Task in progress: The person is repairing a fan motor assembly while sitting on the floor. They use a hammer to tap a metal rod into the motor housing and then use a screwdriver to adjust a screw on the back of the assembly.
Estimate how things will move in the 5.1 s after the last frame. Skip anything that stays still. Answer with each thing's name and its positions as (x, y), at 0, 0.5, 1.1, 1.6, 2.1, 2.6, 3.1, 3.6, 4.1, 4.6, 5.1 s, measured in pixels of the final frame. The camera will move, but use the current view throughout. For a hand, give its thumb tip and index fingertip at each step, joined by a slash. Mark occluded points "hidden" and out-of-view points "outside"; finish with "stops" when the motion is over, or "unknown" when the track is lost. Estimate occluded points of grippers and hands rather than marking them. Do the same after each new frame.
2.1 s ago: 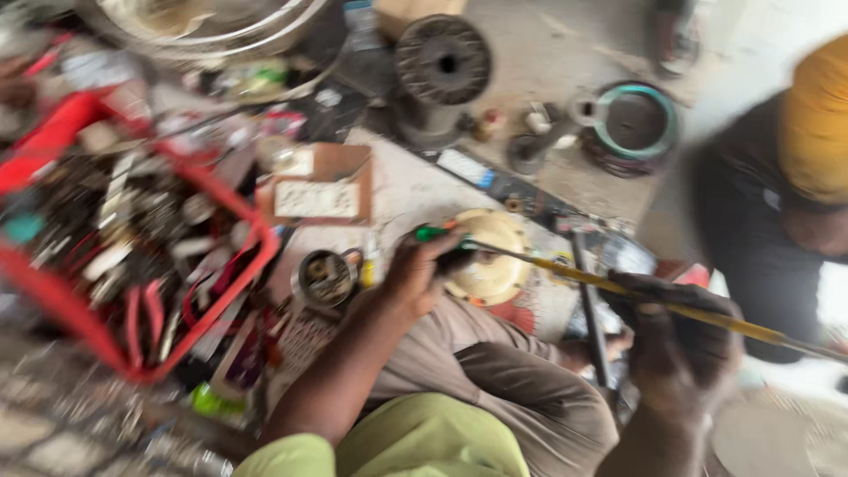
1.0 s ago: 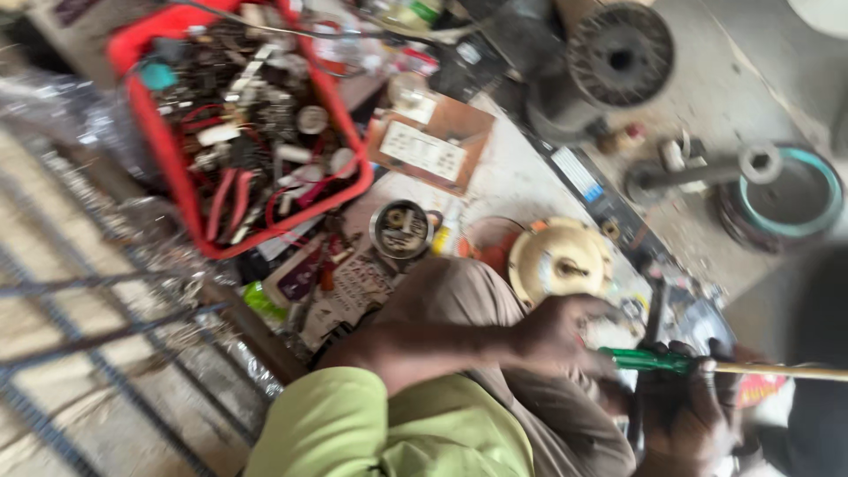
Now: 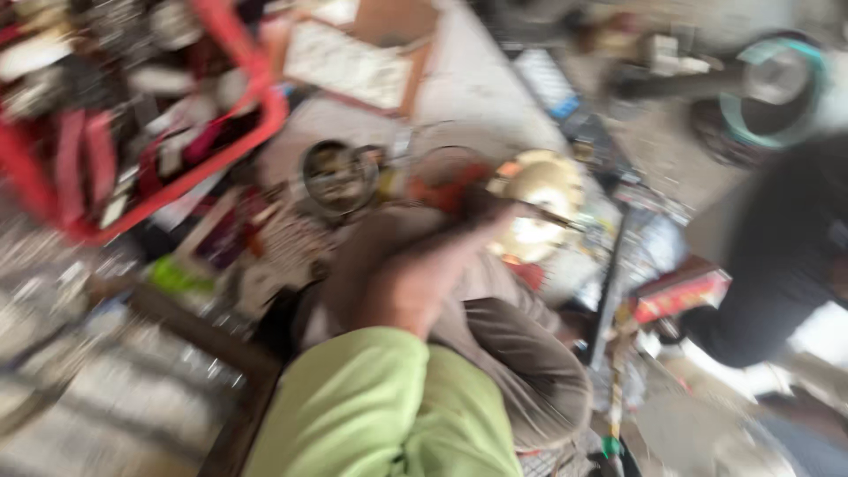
long screwdriver with green handle and yellow shaft: (617, 391) (509, 312) (487, 300) (487, 294) (492, 298) (479, 299) (485, 282) (497, 286) (488, 286) (489, 289) (479, 286)
round cream fan motor with shaft: (533, 207) (469, 127) (483, 125) (473, 124) (473, 125) (464, 128) (492, 118) stops
left hand: (506, 202)/(483, 180) (464, 119)/(457, 69) (475, 124)/(480, 57) (459, 125)/(454, 55) (462, 124)/(455, 57) (458, 131)/(441, 70) (488, 121)/(472, 60) (487, 129)/(472, 55) (484, 134)/(475, 61) stops
right hand: (602, 449)/(604, 430) (526, 396)/(528, 377) (505, 367)/(511, 347) (501, 367)/(510, 346) (505, 369)/(515, 349) (507, 360)/(492, 342) (500, 360)/(503, 338) (512, 348)/(494, 348) (508, 345)/(493, 351) (509, 344)/(495, 343) (501, 339)/(486, 338)

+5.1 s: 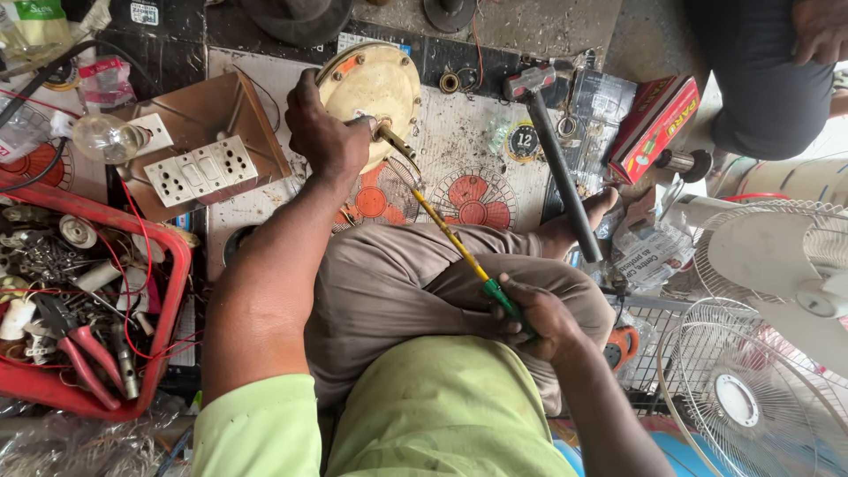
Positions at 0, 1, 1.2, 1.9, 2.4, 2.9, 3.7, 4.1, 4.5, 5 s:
round cream fan motor with shaft: (366, 109) (366, 106) (365, 105) (364, 104) (366, 108) (363, 112) (389, 111) (390, 104) (379, 103) (374, 101)
left hand: (369, 122)/(309, 70) (363, 118)/(311, 65) (363, 118)/(305, 62) (373, 112)/(308, 61) (373, 116)/(307, 71) (367, 120)/(304, 75) (400, 135)/(345, 96) (401, 129)/(345, 87) (392, 122)/(328, 77) (387, 119)/(319, 75)
right hand: (504, 278)/(495, 284) (502, 273)/(490, 279) (497, 296)/(495, 267) (510, 320)/(510, 296) (503, 345)/(494, 327) (509, 357)/(491, 330) (518, 317)/(494, 299) (509, 295)/(511, 265) (501, 305)/(502, 277) (499, 305)/(504, 275)

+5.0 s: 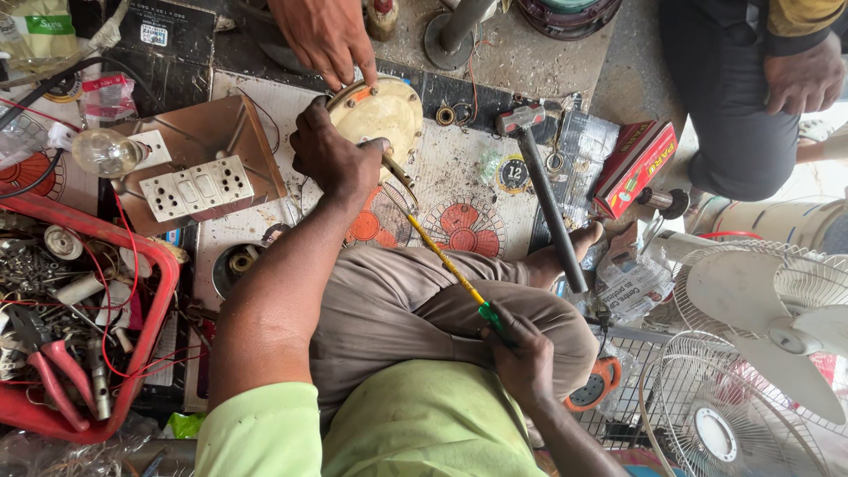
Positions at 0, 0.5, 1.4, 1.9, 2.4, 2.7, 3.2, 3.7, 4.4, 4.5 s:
long screwdriver with green handle and yellow shaft: (452, 266) (454, 265) (446, 288) (444, 285) (442, 269) (499, 275) (511, 268) (478, 281) (471, 277) (471, 276)
round cream fan motor with shaft: (372, 130) (363, 134) (364, 140) (365, 146) (360, 133) (381, 132) (364, 142) (365, 158) (377, 152) (377, 152)
left hand: (384, 147)/(321, 103) (376, 144)/(310, 104) (369, 139)/(312, 102) (360, 144)/(309, 121) (368, 138)/(309, 107) (385, 154)/(349, 102) (378, 169)/(344, 119) (376, 177)/(322, 104) (369, 170)/(340, 97) (367, 170)/(340, 97)
right hand: (486, 332)/(491, 303) (499, 344)/(490, 338) (493, 395)/(482, 371) (496, 401)/(483, 365) (498, 363)/(473, 342) (526, 374)/(517, 355) (510, 361)/(519, 354) (514, 342)/(512, 322) (513, 335)/(510, 315) (513, 334)/(512, 313)

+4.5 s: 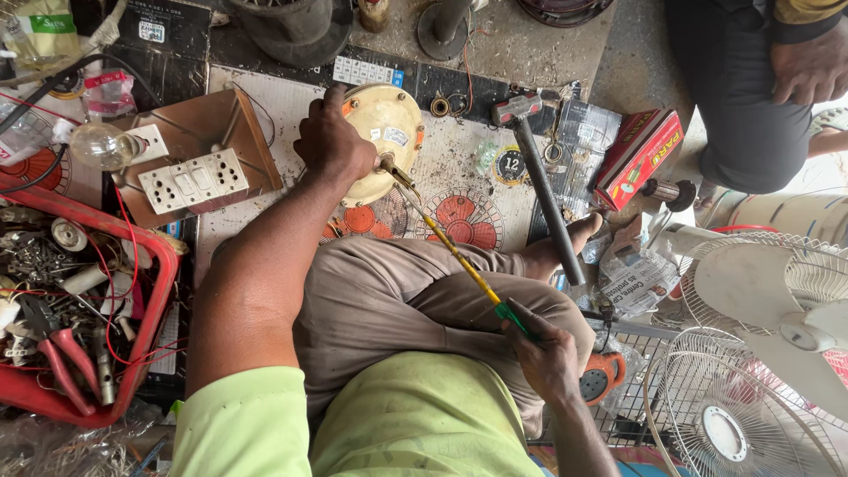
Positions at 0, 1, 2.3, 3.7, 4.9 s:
long screwdriver with green handle and yellow shaft: (469, 268) (432, 268) (433, 256) (449, 278) (448, 293)
round cream fan motor with shaft: (374, 143) (321, 144) (320, 140) (363, 150) (352, 160)
left hand: (364, 161)/(336, 88) (348, 148)/(314, 88) (324, 153)/(283, 90) (361, 165)/(328, 94) (358, 166)/(302, 115)
right hand: (510, 326)/(509, 305) (465, 306)/(462, 314) (455, 295)/(459, 289) (504, 356)/(500, 348) (503, 411)/(490, 388)

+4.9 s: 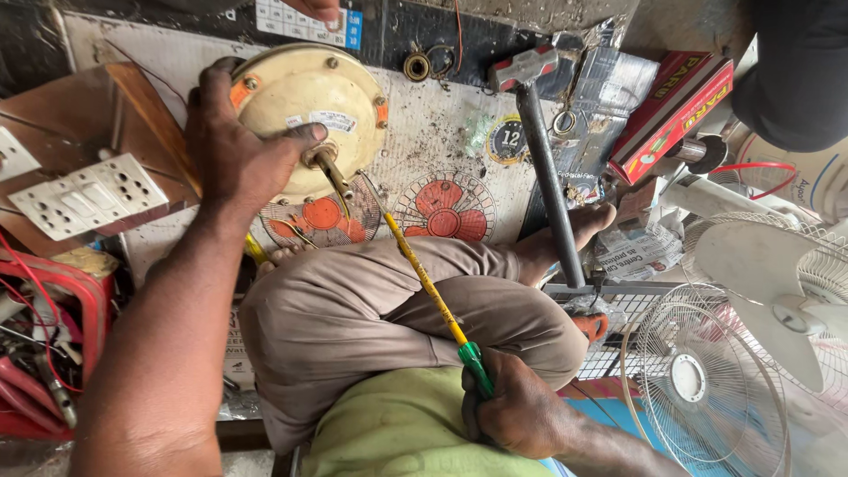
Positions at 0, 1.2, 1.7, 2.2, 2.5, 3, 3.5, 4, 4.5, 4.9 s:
long screwdriver with green handle and yellow shaft: (429, 286) (507, 251) (518, 257) (453, 261) (461, 253) (458, 256) (457, 246) (466, 227) (475, 218) (475, 207)
round cream fan motor with shaft: (307, 125) (430, 154) (393, 87) (316, 116) (325, 108) (329, 110) (332, 112) (353, 97) (350, 96) (350, 91)
left hand: (316, 132)/(231, 64) (421, 185)/(394, 135) (391, 133)/(354, 64) (322, 131)/(250, 35) (310, 121)/(270, 20) (311, 124)/(275, 22) (315, 128)/(283, 22) (349, 102)/(318, 18) (351, 103)/(320, 23) (344, 92)/(315, 6)
right hand: (483, 416)/(471, 392) (511, 355)/(506, 340) (518, 344)/(524, 324) (492, 329)/(493, 300) (492, 329)/(496, 301) (491, 328)/(493, 301) (497, 322)/(498, 296) (511, 294)/(518, 273) (519, 268)/(526, 253) (516, 250)/(526, 236)

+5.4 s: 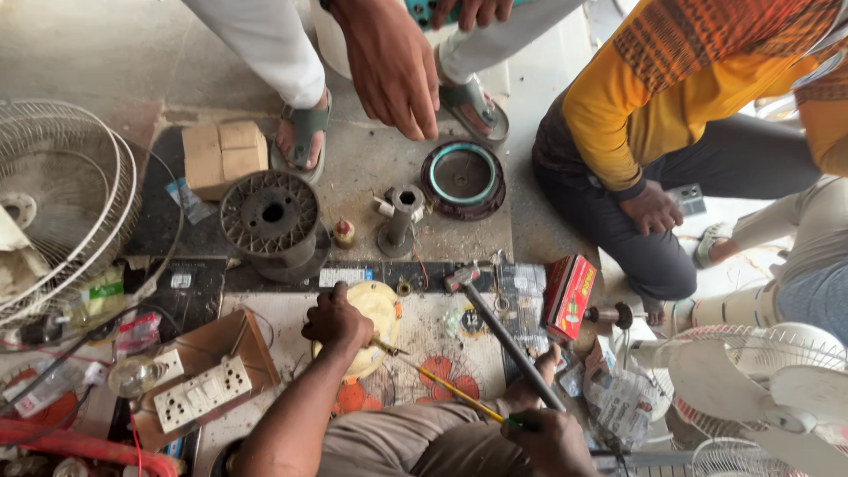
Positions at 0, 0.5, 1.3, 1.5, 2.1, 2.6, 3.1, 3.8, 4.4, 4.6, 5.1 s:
long screwdriver with green handle and yellow shaft: (466, 399) (462, 399) (459, 418) (459, 416) (458, 428) (449, 448) (450, 449) (457, 445) (456, 431) (456, 416) (453, 407)
round cream fan motor with shaft: (363, 327) (360, 327) (364, 327) (364, 326) (364, 326) (364, 331) (359, 336) (361, 348) (353, 355) (349, 360) (332, 343)
left hand: (362, 328)/(342, 283) (362, 333)/(342, 285) (366, 331)/(354, 282) (363, 329)/(354, 284) (362, 331)/(351, 282) (382, 339)/(350, 288) (377, 335)/(334, 297) (372, 333)/(351, 342) (355, 341)/(336, 347) (342, 343)/(325, 353) (334, 335)/(305, 322)
right hand: (509, 428)/(514, 414) (513, 441)/(510, 417) (506, 465)/(501, 448) outside/(509, 450) outside/(508, 463) outside outside outside outside outside outside

